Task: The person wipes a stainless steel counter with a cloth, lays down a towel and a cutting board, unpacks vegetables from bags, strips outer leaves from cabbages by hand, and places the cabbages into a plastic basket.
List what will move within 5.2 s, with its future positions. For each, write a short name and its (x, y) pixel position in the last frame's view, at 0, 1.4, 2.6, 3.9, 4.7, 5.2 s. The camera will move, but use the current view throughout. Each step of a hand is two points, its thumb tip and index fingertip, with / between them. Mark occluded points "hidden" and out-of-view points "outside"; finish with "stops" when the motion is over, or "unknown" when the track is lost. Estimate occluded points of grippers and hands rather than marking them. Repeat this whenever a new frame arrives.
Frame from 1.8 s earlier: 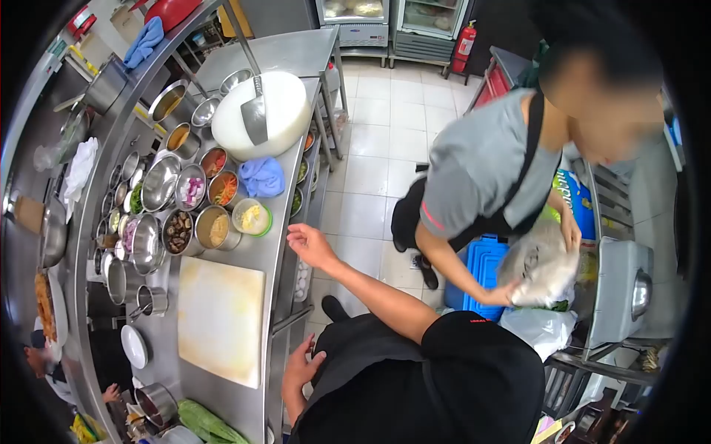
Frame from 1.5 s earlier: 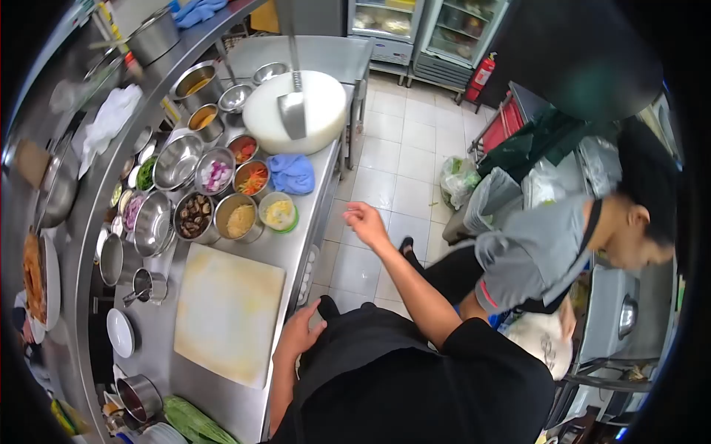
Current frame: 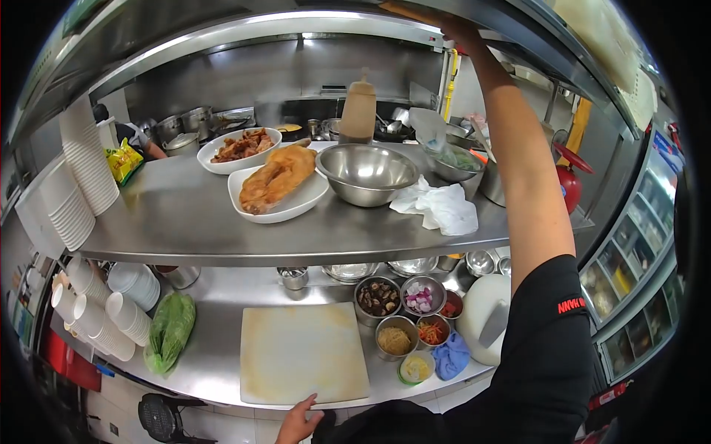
orange-handled knife: hidden hidden (533, 103) (309, 355) stops
left hand: (326, 412)/(317, 393) (346, 436)/(329, 422) (400, 434)/(386, 418) outside unknown
right hand: (435, 11)/(436, 12) (443, 4)/(440, 4) (590, 145)/(585, 132) (213, 365)/(207, 360) unknown

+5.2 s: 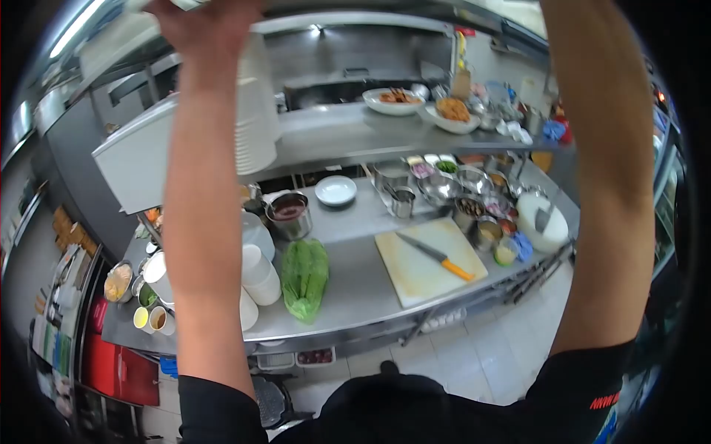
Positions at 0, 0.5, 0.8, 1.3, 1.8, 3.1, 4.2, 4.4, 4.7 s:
white plastic basket: hidden (222, 84) (347, 259) (389, 330) (374, 311) (379, 309) stops
bag of yellow noodles: hidden hidden (298, 118) (377, 288) (382, 292) hidden (344, 124) stops
pale napa cabbage: hidden hidden hidden hidden hidden (385, 285) (357, 266) (360, 262) (375, 246)
napa cabbage with brown root: hidden hidden (312, 215) (359, 362) (367, 357) (370, 335) stops

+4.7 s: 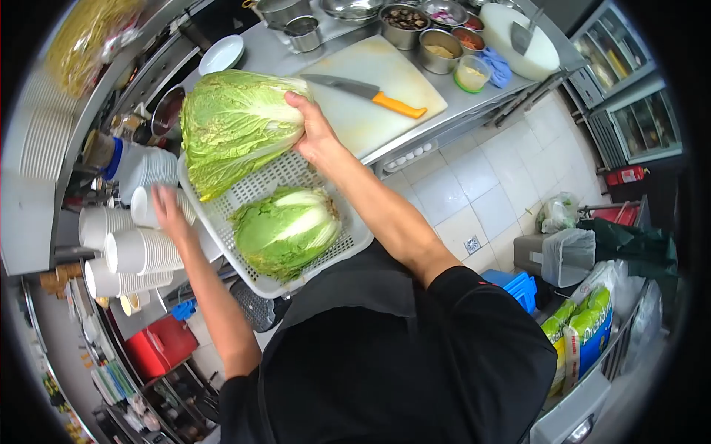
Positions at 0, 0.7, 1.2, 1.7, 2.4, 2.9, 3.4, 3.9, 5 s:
white plastic basket: (272, 200) (271, 186) (278, 183) (279, 188) (309, 219) (250, 355) (272, 247) (272, 136) (269, 150)
pale napa cabbage: (242, 124) (321, 32) (378, 63) (371, 62) stops
napa cabbage with brown root: (286, 231) (285, 228) (285, 227) (280, 225) (334, 253) (283, 385) (294, 282) (265, 152) (260, 167)
left hand: (169, 191)/(158, 186) (240, 251)/(243, 249) (239, 256)/(243, 255) (237, 246)/(245, 248) (326, 322)/(308, 314) (290, 354)/(263, 356) (300, 274)/(302, 255) (239, 236)/(246, 231) (378, 202)/(373, 202)
right hand: (289, 94)/(287, 88) (376, 15)/(360, 14) (410, 63)/(430, 67) (460, 161)/(461, 162) (389, 220)/(360, 181) (408, 329)/(346, 295) (384, 252)/(360, 235) (337, 160)/(333, 144) (461, 286)/(456, 290)

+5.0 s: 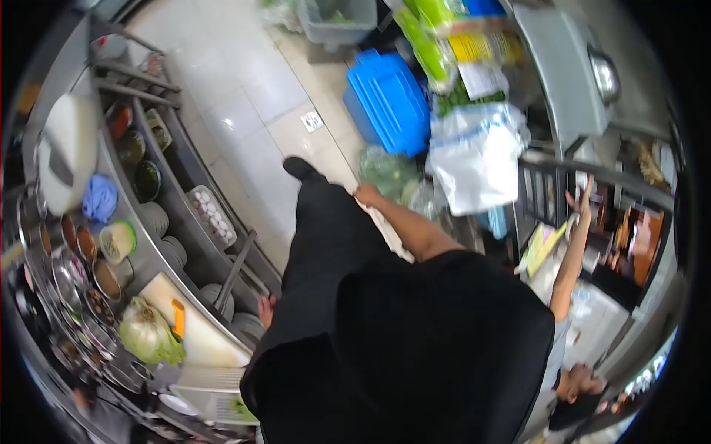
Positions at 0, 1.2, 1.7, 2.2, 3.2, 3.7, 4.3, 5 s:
clear plastic bag of vegetables: (422, 200) (412, 206) (414, 217) (378, 236) (324, 167) (327, 167) (324, 169) (325, 180)
left hand: (265, 296)/(265, 291) (307, 291)/(303, 289) (334, 327)/(327, 325) (329, 334)/(324, 332) (316, 220)/(311, 216) (325, 184)/(321, 184) (317, 186)/(319, 188) (255, 216)/(253, 219)
right hand: (351, 191)/(356, 194) (420, 203)/(433, 208) (435, 224)/(433, 226) (398, 253)/(398, 253) (354, 147)/(345, 141) (335, 186)/(334, 178) (325, 188)/(323, 182) (349, 163)/(350, 155)

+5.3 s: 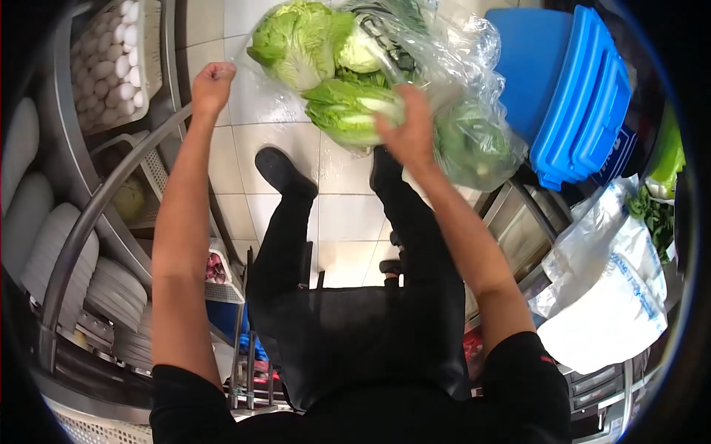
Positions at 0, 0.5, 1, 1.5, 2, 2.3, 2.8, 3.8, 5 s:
napa cabbage with brown root: (132, 423) (132, 423) (132, 423) (132, 423) (132, 423) (132, 423) (132, 423) outside hidden
large leafy napa cabbage: (298, 42) (293, 45) (279, 48) (147, 185) hidden hidden (86, 422) (100, 419) (100, 419)
left hand: (234, 63)/(228, 66) (279, 40)/(268, 38) (268, 37)/(262, 37) unknown
right hand: (377, 108)/(402, 81) (289, 67)/(325, 54) (274, 83)/(303, 51) (301, 343)/(354, 300) unknown

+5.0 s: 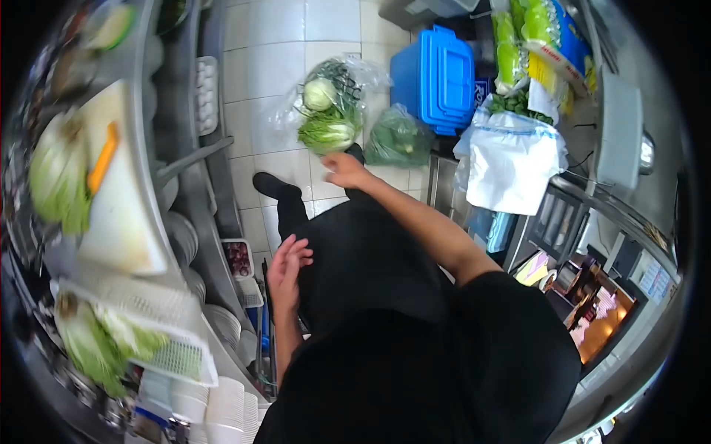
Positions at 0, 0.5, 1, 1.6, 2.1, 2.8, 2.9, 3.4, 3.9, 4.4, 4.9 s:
white plastic basket: (144, 331) (144, 331) (144, 331) (144, 331) (144, 331) (144, 331) (144, 331) (158, 286) (151, 305) (154, 286) (153, 290)
napa cabbage with brown root: (89, 342) (89, 342) (89, 342) (89, 342) (89, 342) (89, 342) (89, 342) (89, 342) (112, 369) (127, 373) (130, 363)
frilly green napa cabbage: (328, 131) (324, 135) (301, 145) (294, 138) (319, 154) (167, 345) (172, 336) (189, 333) stops
left hand: (290, 254)/(290, 235) (317, 137)/(322, 150) (293, 150)/(306, 142) (288, 149)/(297, 139) (293, 209)/(296, 187) (193, 410)/(186, 382) (210, 405)/(204, 384) (229, 323)/(228, 310) (209, 358)/(205, 336) (238, 342)/(236, 326) (237, 302)/(239, 291)
right hand: (320, 174)/(318, 160) (326, 117)/(336, 117) (306, 153)/(312, 138) (304, 133)/(310, 122) (354, 158)/(340, 151) (142, 363)/(133, 338) (144, 357)/(122, 332) (98, 368)/(71, 361) (131, 381)/(110, 386) (141, 365)/(113, 369) (180, 322)/(157, 309)

